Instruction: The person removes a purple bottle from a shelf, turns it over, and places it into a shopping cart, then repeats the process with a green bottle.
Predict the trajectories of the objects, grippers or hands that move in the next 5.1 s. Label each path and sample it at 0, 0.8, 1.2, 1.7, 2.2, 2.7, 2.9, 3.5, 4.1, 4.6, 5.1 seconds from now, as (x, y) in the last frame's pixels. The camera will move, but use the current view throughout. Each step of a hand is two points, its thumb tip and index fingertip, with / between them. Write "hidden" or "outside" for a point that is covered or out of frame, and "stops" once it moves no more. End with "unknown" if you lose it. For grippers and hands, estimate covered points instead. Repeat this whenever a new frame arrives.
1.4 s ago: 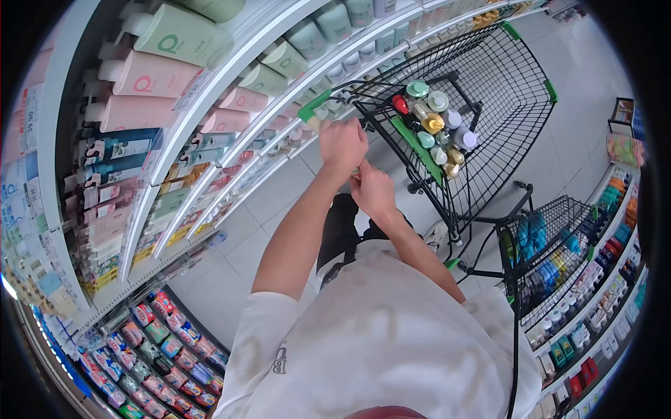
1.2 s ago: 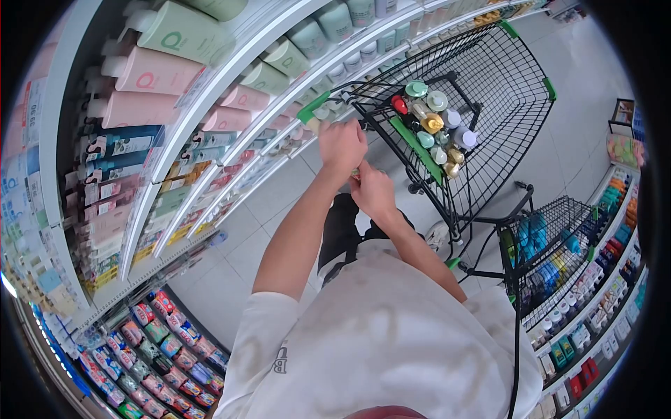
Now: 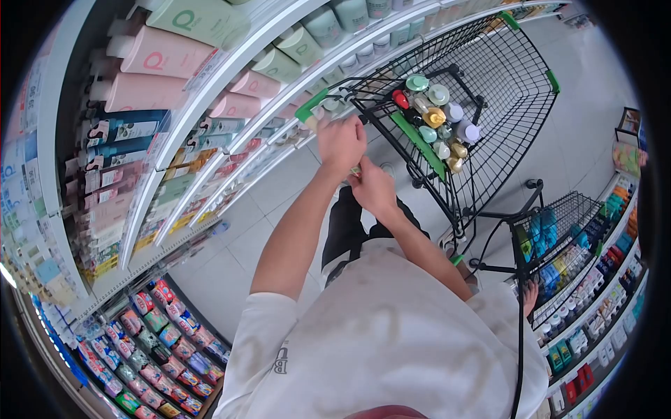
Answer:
black wire shopping cart with green trim: (462, 119) (442, 124) (413, 127) (405, 130) (429, 133) (442, 143) (443, 147) (412, 175) (379, 194) (391, 176) (436, 118)
left hand: (358, 128)/(357, 128) (341, 129)/(340, 131) (328, 130)/(328, 131) (325, 132)/(326, 134) (328, 137)/(328, 140) (330, 151)/(331, 154) (329, 155)/(330, 157) (316, 180)/(318, 184) (305, 201)/(306, 205) (309, 187)/(311, 191) (332, 143)/(336, 147)
right hand: (354, 178)/(359, 168) (330, 177)/(340, 167) (320, 174)/(327, 168) (317, 174)/(326, 168) (322, 182)/(329, 178) (326, 194)/(333, 189) (325, 198)/(333, 192) (317, 219)/(322, 212) (310, 232)/(315, 228) (315, 219)/(319, 215) (333, 181)/(339, 177)

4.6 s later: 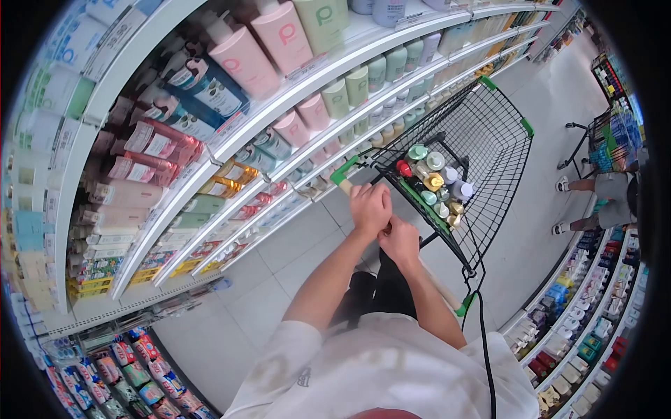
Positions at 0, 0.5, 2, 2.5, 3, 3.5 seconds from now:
black wire shopping cart with green trim: (455, 175) (474, 136) (479, 114) (471, 106) (465, 102) (458, 101)
left hand: (384, 193)/(386, 196) (403, 156)/(406, 159) (410, 143)/(414, 143) (409, 144)/(410, 142) stops
right hand: (383, 230)/(387, 226) (400, 192)/(405, 188) (409, 176)/(408, 164) (407, 172)/(404, 168) (403, 175)/(401, 170) (405, 175)/(408, 172)

